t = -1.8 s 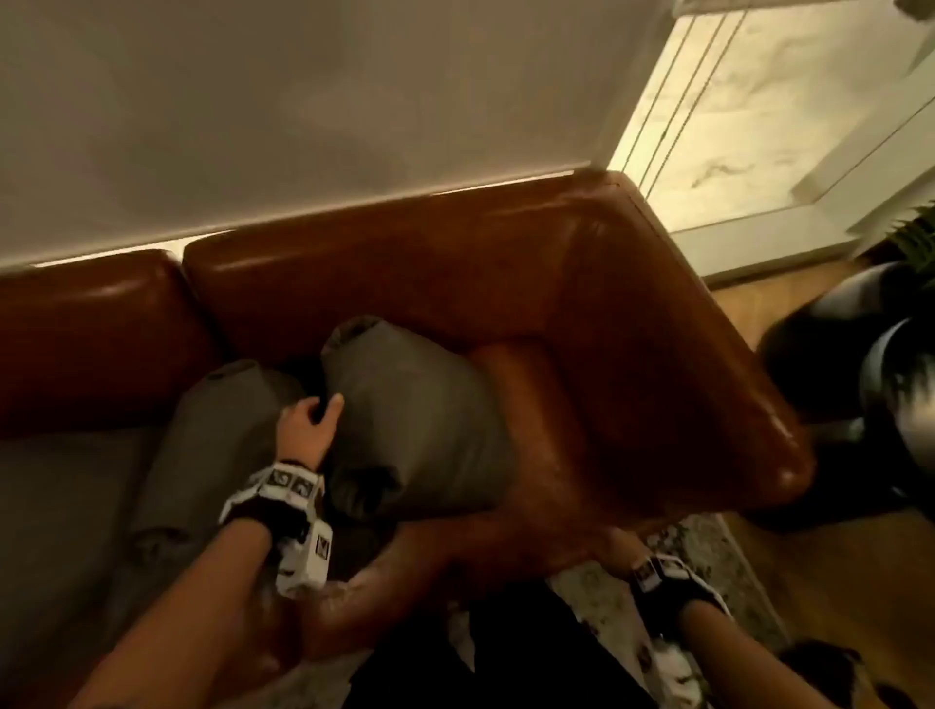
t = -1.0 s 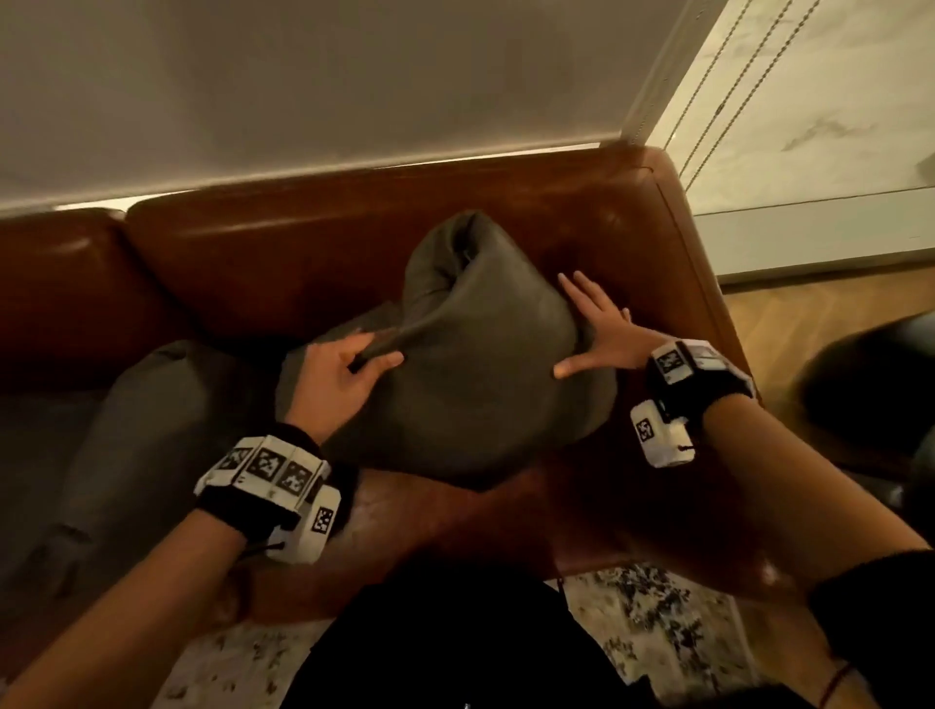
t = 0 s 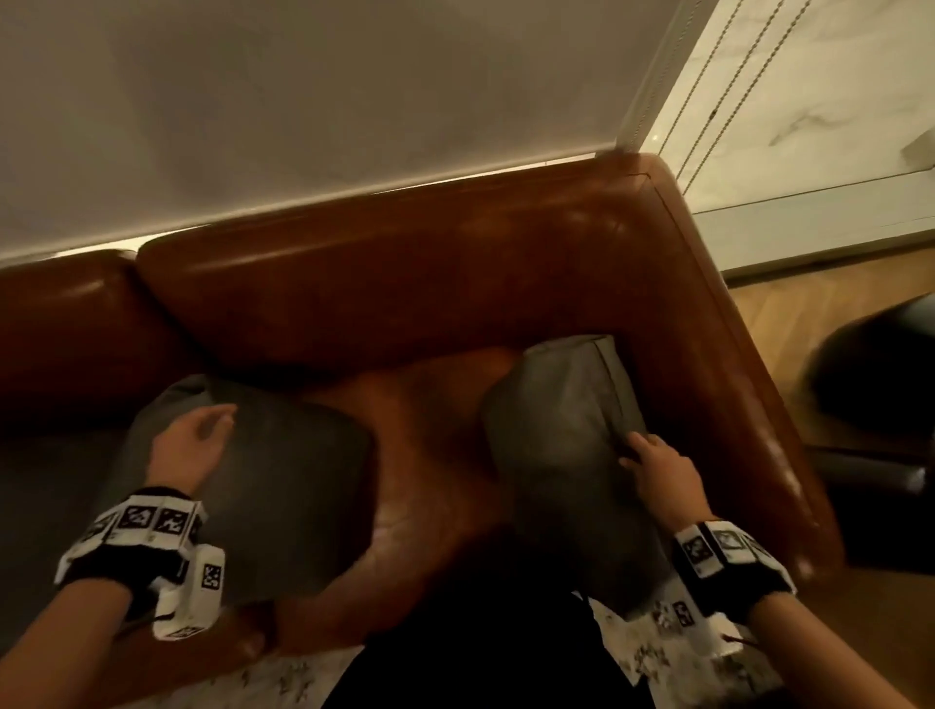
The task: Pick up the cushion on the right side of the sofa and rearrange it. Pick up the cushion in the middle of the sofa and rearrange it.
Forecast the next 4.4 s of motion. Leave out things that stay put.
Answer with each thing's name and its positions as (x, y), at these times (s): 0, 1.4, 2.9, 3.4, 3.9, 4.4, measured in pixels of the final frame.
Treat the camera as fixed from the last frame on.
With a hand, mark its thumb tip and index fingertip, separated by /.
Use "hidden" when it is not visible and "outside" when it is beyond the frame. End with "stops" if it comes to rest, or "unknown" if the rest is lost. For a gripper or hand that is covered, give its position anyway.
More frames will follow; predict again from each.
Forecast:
gray cushion: (573, 465) (365, 498) stops
gray cushion: (251, 490) (307, 384) (360, 389) (378, 386) (393, 384) (393, 384)
gray cushion: (44, 512) (44, 512) (44, 512) (44, 512) (44, 512) (45, 555)
left hand: (228, 420)/(232, 410) (209, 393)/(181, 407) (213, 563)/(221, 551) unknown
right hand: (622, 459)/(626, 441) (434, 299)/(448, 326) (438, 358)/(456, 358) unknown

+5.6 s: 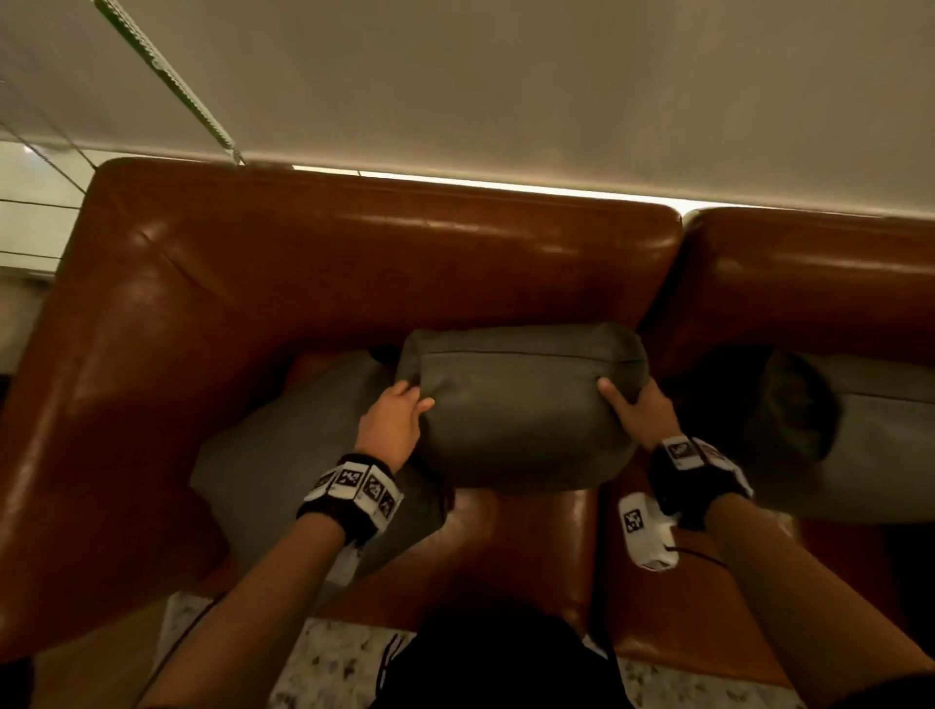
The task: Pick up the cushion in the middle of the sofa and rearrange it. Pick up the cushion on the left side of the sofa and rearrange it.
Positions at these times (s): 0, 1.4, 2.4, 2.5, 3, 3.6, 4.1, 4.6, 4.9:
gray cushion: (523, 406) (513, 386) (458, 420) (449, 418) (441, 417) stops
gray cushion: (299, 468) (323, 497) (231, 494) (232, 497) (219, 499) (206, 525) (254, 556) (281, 561) (229, 563)
left hand: (427, 398)/(421, 397) (255, 431)/(256, 441) (220, 521)/(143, 487) (217, 522)/(142, 487) (194, 540)/(136, 512) (128, 641)/(159, 652) (146, 676)/(155, 653) (199, 665)/(205, 658) outside
right hand: (601, 381)/(624, 375) (452, 358)/(475, 322) (484, 369)/(489, 360) (474, 360)/(480, 355) (485, 357)/(491, 351) (177, 426)/(213, 388) (279, 476)/(276, 469) (289, 497)/(291, 484) (291, 426)/(299, 419)

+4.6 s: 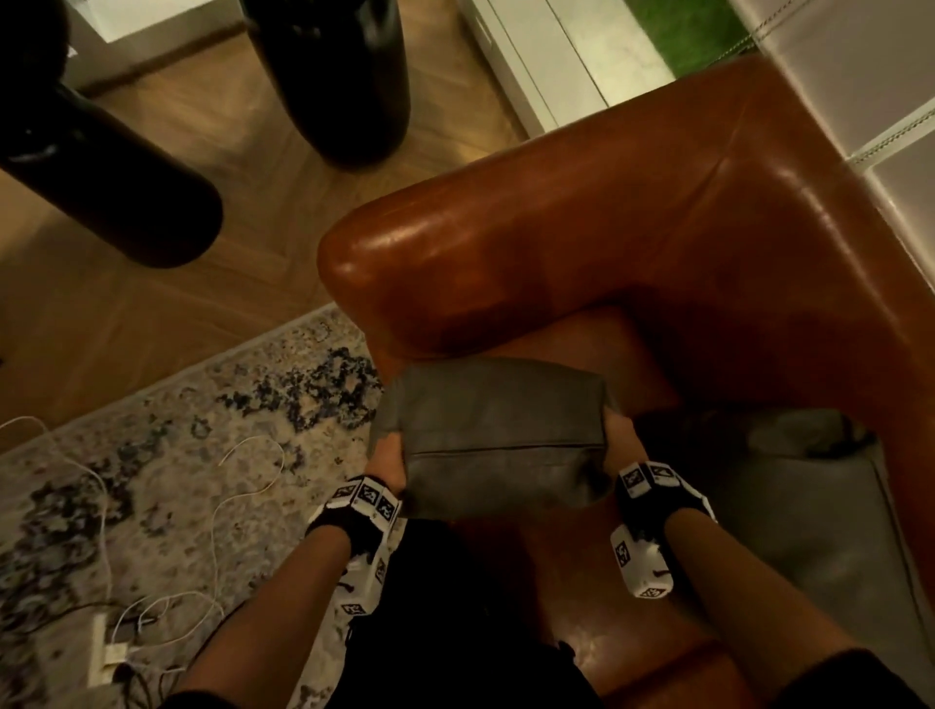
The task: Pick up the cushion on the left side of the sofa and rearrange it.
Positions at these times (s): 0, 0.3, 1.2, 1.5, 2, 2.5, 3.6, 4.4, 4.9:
gray cushion: (500, 436) (502, 410) (421, 407) (418, 407) (492, 403) (499, 393) (513, 391) (593, 409) (518, 377)
left hand: (422, 445)/(412, 437) (329, 402)/(332, 392) (312, 359)/(291, 367) (291, 379)/(283, 391) (331, 354)/(332, 369) (367, 350)/(352, 362) (374, 342)/(355, 395) (590, 314)/(538, 358) (290, 316)/(319, 358)
right hand: (588, 423)/(586, 411) (675, 397)/(672, 394) (555, 367)/(556, 357) (533, 392)/(558, 394) (616, 368)/(634, 375) (628, 346)/(629, 349) (672, 323)/(671, 339) (536, 368)/(548, 302) (719, 297)/(703, 285)

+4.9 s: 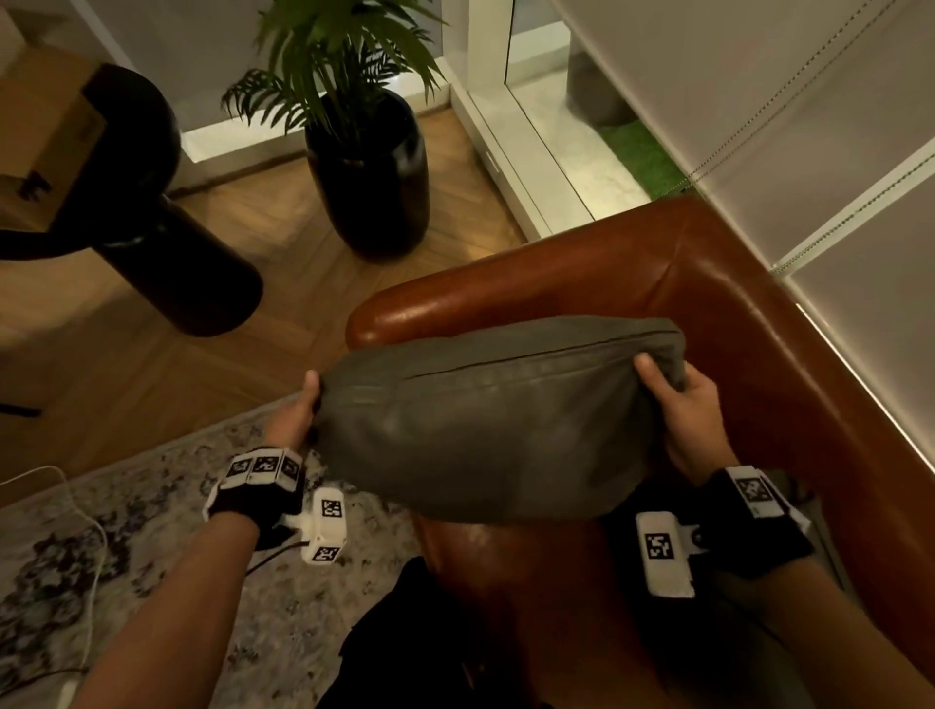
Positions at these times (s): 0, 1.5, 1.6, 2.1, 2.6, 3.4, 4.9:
gray cushion: (497, 418) (521, 440) (527, 442) (501, 439) (506, 438) (570, 389) (557, 399)
left hand: (324, 365)/(340, 402) (393, 402)/(396, 415) (402, 408)/(411, 414) (344, 394)/(353, 408) (341, 405)/(347, 427) (526, 443)/(528, 395) (435, 402)/(415, 425)
right hand: (638, 356)/(630, 349) (658, 402)/(649, 431) (666, 407)/(665, 434) (652, 393)/(653, 409) (654, 366)/(671, 406) (595, 479)/(581, 447) (690, 336)/(710, 340)

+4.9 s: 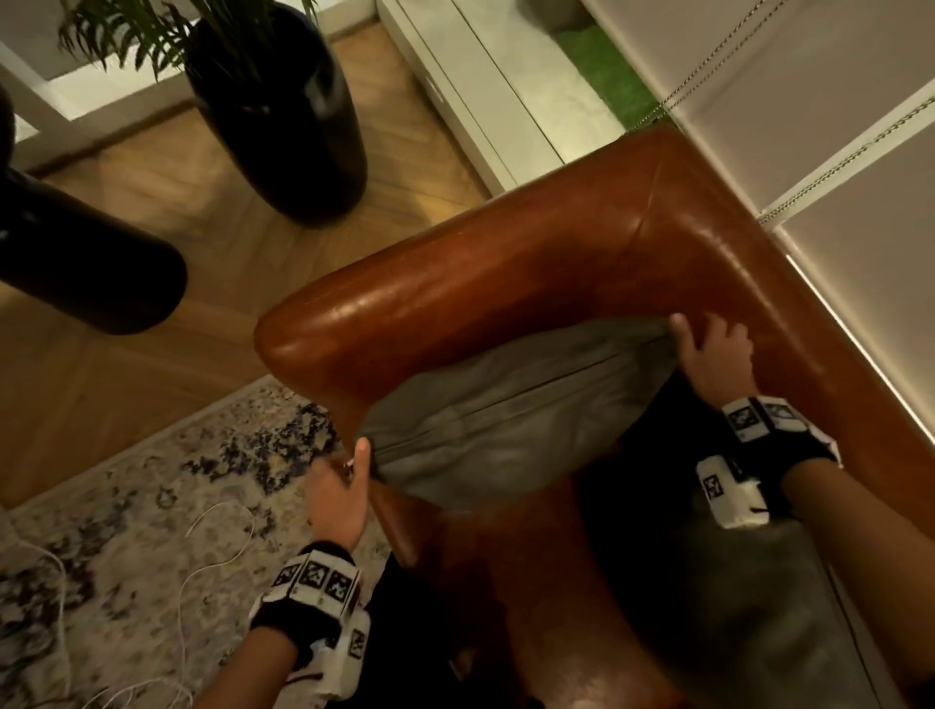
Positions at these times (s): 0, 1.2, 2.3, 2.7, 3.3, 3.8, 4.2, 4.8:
left hand: (367, 436)/(351, 457) (376, 411)/(385, 447) (375, 399)/(377, 429) (360, 401)/(369, 443) (629, 426)/(637, 379) (298, 503)/(287, 505) (360, 427)/(366, 433) (364, 404)/(373, 414)
right hand: (667, 321)/(691, 318) (637, 308)/(641, 337) (575, 380)/(558, 346) (674, 323)/(667, 343) (667, 319)/(674, 345) (675, 331)/(685, 349) (695, 312)/(692, 342) (638, 300)/(645, 314)

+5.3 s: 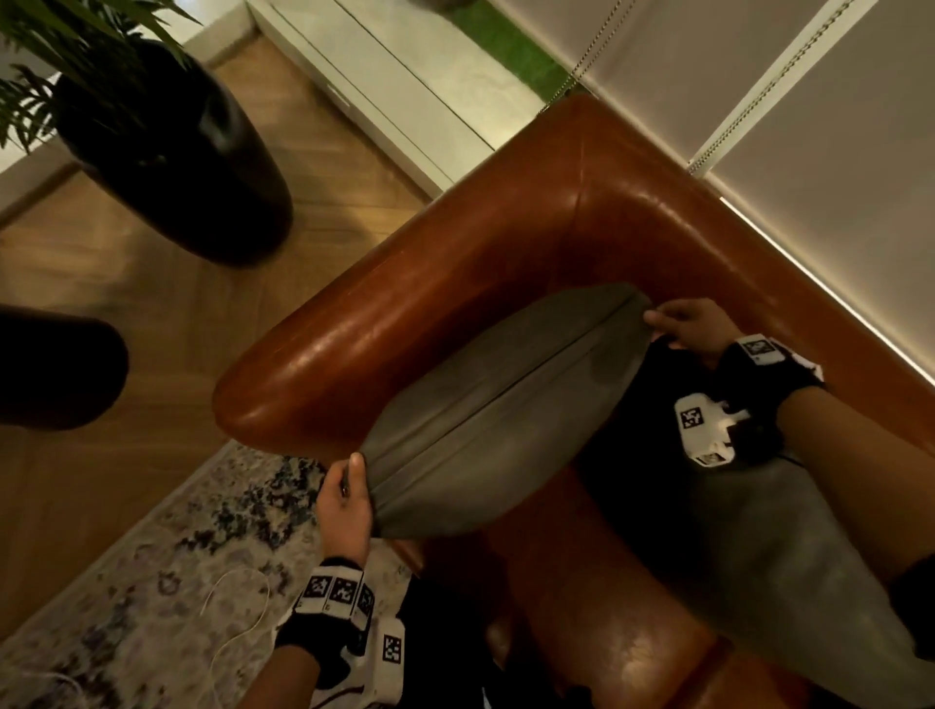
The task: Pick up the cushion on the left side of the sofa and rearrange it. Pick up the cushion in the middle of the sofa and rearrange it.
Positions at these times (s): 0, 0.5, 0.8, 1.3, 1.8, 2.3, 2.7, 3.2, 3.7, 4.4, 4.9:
gray cushion: (760, 548) (760, 548) (760, 548) (755, 537) (750, 529) (836, 653) outside (828, 647) (836, 643) (824, 657) (832, 673)
left hand: (355, 453)/(371, 464) (325, 463)/(319, 457) (521, 421)/(526, 408) (737, 437)/(730, 431) (728, 428)/(737, 437) (800, 376)/(819, 404) outside (786, 519)/(764, 503) (819, 541)/(778, 509) (821, 544)/(775, 513) (832, 546)/(785, 522)
right hand: (643, 312)/(642, 323) (724, 316)/(725, 307) outside (898, 683)/(884, 665) (896, 666)/(887, 646) outside outside outside outside outside outside

